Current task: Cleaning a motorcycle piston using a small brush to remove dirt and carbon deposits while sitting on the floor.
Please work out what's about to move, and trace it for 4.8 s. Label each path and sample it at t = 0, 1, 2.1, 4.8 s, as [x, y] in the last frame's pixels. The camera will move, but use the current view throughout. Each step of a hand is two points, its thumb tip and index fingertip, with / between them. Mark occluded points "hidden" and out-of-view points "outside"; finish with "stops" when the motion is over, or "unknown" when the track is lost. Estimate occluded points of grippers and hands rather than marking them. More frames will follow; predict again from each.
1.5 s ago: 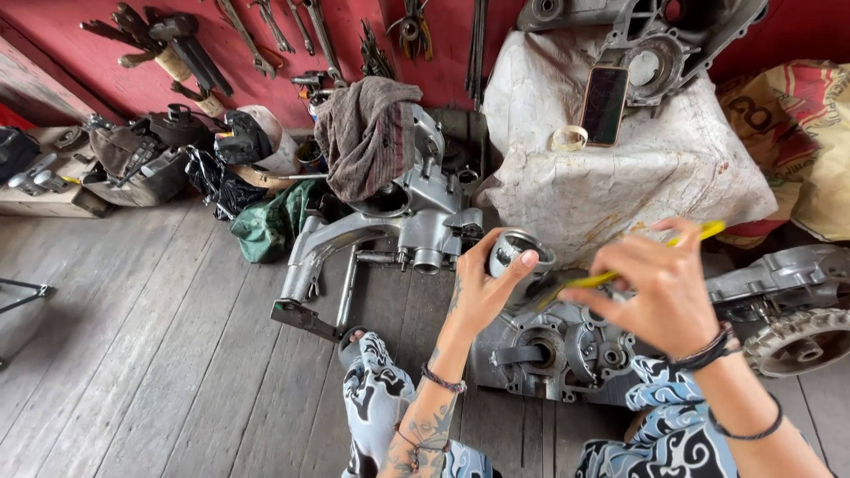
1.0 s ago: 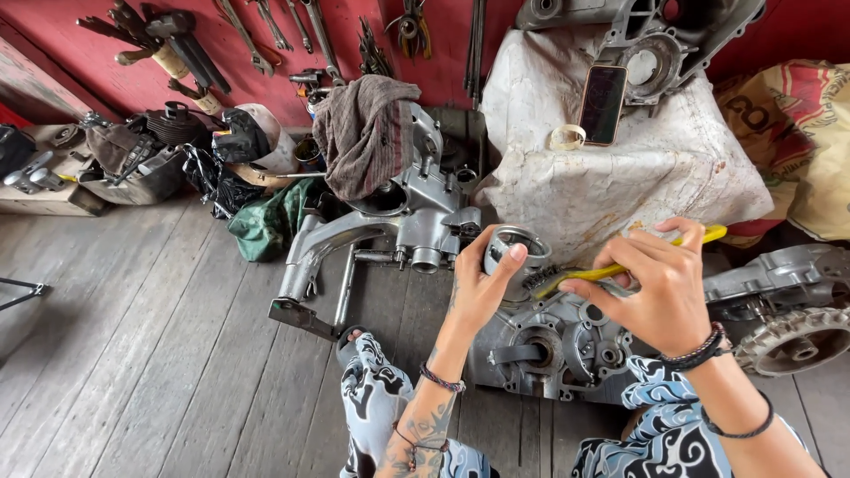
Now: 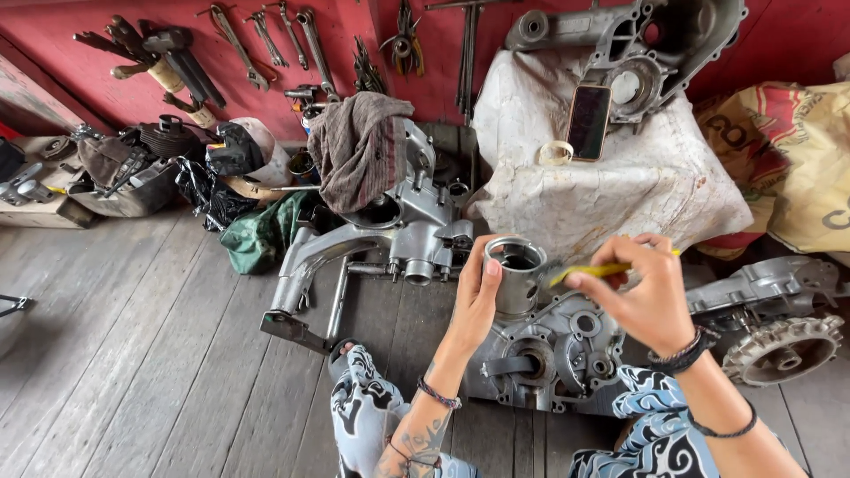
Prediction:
silver metal piston: [514, 274] [509, 282] [511, 284] [501, 295]
left hand: [494, 260]/[520, 245] [504, 271]/[523, 249] [502, 281]/[522, 249] [484, 280]/[520, 264]

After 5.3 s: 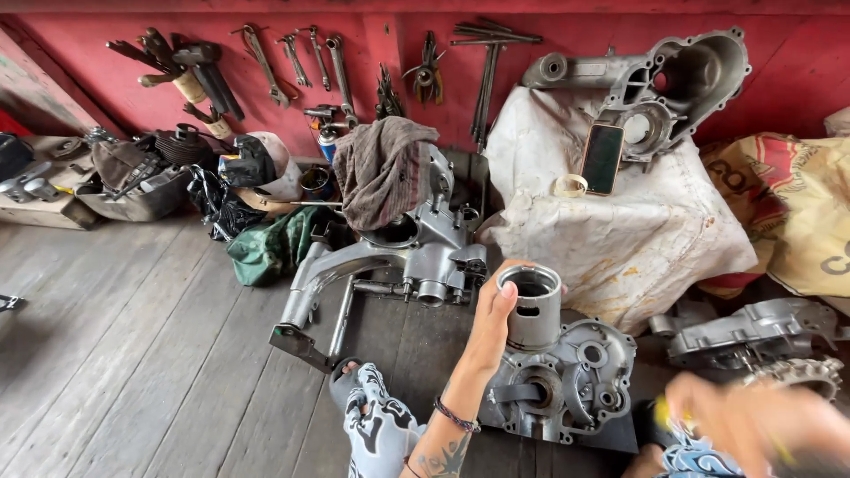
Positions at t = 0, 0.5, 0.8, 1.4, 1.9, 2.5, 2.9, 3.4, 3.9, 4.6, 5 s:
silver metal piston: [531, 304] [544, 319] [536, 318] [537, 309] [540, 312] [531, 308] [525, 306] [526, 310] [534, 310] [538, 311] [540, 305]
small yellow-handled wire brush: hidden [638, 299] [619, 312] [643, 293] [642, 294] [637, 303] [622, 322] [628, 317] [644, 306] [643, 316] [654, 309]
left hand: [513, 284]/[544, 276] [533, 300]/[550, 290] [529, 305]/[542, 291] [530, 308]/[525, 277] [532, 310]/[526, 279] [527, 314]/[528, 274] [519, 314]/[525, 270] [516, 317]/[528, 273] [529, 315]/[533, 276] [524, 312]/[539, 278] [538, 311]/[542, 273]

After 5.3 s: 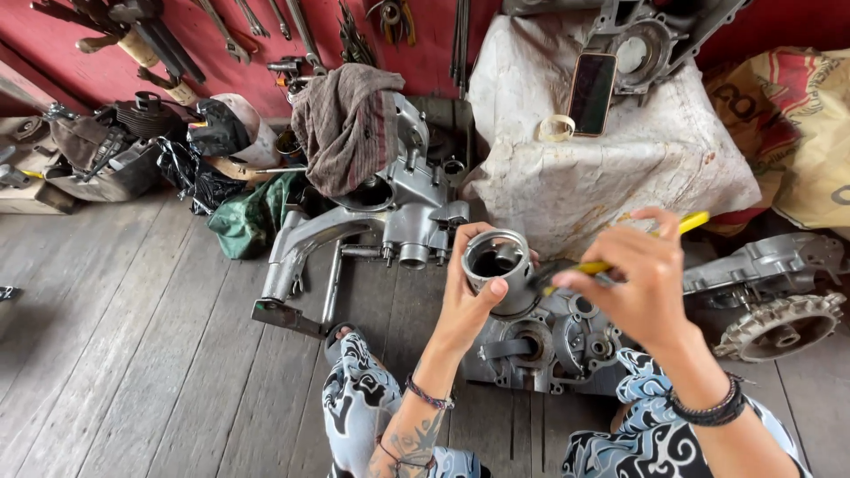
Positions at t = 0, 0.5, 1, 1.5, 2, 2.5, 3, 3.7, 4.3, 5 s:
silver metal piston: [501, 270] [503, 268] [506, 271] [506, 263] [500, 276] [504, 283] [515, 288] [507, 272] [509, 259] [502, 259]
small yellow-handled wire brush: [619, 259] [602, 271] [619, 256] [626, 251] [593, 275] [601, 269] [606, 264] [609, 257] [604, 251] [590, 275]
left hand: [505, 281]/[498, 235] [490, 257]/[509, 221] [494, 255]/[506, 223] [503, 255]/[504, 224] [487, 250]/[514, 251] [486, 250]/[519, 257] [499, 262]/[535, 271] [501, 259]/[514, 234] [496, 246]/[507, 223] [490, 247]/[502, 228]
right hand: [543, 291]/[582, 279] [532, 302]/[571, 289] [540, 285]/[580, 276] [541, 280]/[581, 272] [525, 301]/[567, 289] [535, 293]/[573, 284] [545, 282]/[581, 279] [535, 285]/[571, 274] [537, 271]/[575, 266] [519, 299]/[564, 289]

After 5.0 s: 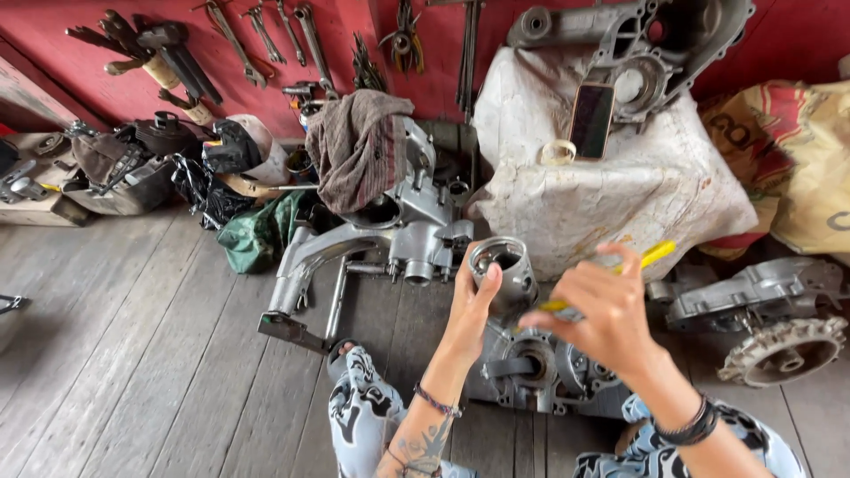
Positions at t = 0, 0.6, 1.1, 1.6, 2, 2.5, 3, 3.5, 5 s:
silver metal piston: [505, 275] [533, 298] [529, 295] [528, 292] [528, 291] [532, 289] [531, 295] [532, 299] [529, 293]
small yellow-handled wire brush: [590, 291] [648, 248] [637, 269] [645, 269] [621, 287] [644, 273] [645, 264] [639, 276] [636, 271]
left hand: [493, 263]/[505, 245] [522, 282]/[543, 272] [532, 289]/[536, 272] [519, 287]/[535, 270] [511, 280]/[537, 268] [524, 290]/[532, 260] [513, 296]/[539, 271] [512, 298]/[541, 272] [521, 293]/[537, 268]
right hand: [522, 314]/[565, 304] [599, 249]/[620, 267] [602, 259]/[607, 290] [589, 270]/[606, 296] [578, 276]/[596, 303] [608, 260]/[607, 295] [604, 263]/[617, 294] [598, 273]/[610, 303] [589, 267]/[609, 301]

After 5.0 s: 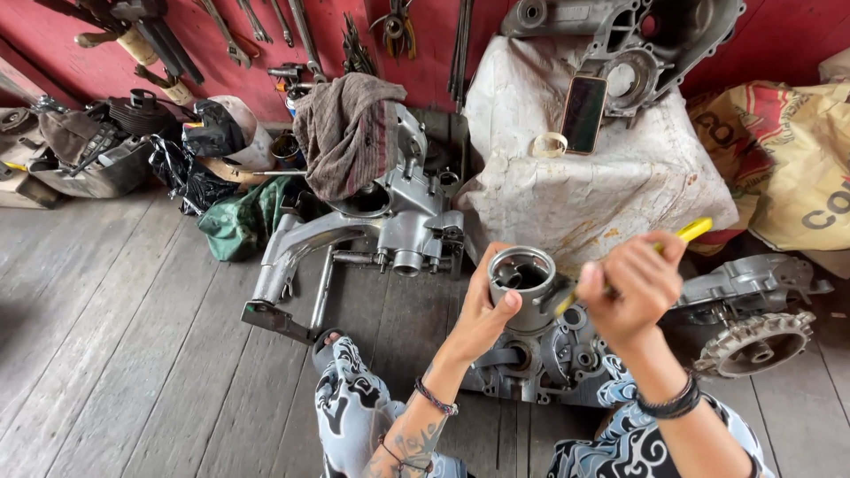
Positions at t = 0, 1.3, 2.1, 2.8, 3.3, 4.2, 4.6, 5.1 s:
silver metal piston: [523, 287] [508, 273] [512, 291] [501, 284] [513, 279] [515, 292] stops
small yellow-handled wire brush: [630, 267] [592, 283] [613, 262] [578, 293] [600, 279] [605, 291] [632, 275] [619, 288]
left hand: [517, 287]/[532, 262] [493, 272]/[515, 254] [485, 284]/[517, 248] [479, 278]/[507, 268] [498, 272]/[513, 268] [507, 265]/[517, 284] [515, 278]/[512, 273] [522, 278]/[518, 284]
right hand: [584, 262]/[601, 296] [553, 274]/[570, 302] [593, 279]/[592, 274] [534, 334]/[560, 304] [544, 317]/[576, 285] [540, 332]/[577, 303] [555, 327]/[589, 307] [546, 340]/[581, 315]

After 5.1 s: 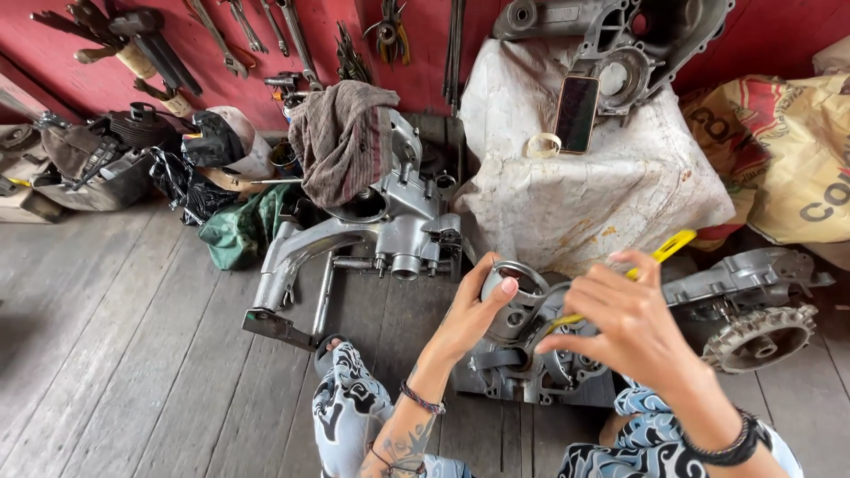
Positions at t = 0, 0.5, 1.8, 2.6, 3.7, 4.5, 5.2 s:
silver metal piston: [511, 300] [519, 300] [519, 295] [497, 275] [500, 274] [503, 280] [518, 283]
small yellow-handled wire brush: [611, 289] [608, 296] [646, 261] [626, 276] [612, 277] [617, 276] [614, 283]
left hand: [515, 282]/[513, 287] [520, 279]/[513, 288] [523, 289]/[524, 272] [500, 278]/[495, 239] [509, 284]/[491, 241] [492, 286]/[499, 243] [522, 300]/[509, 245]
right hand: [540, 342]/[575, 317] [537, 347]/[577, 321] [560, 300]/[598, 284] [547, 312]/[586, 299] [529, 313]/[569, 298] [545, 312]/[584, 292] [558, 319]/[595, 305]

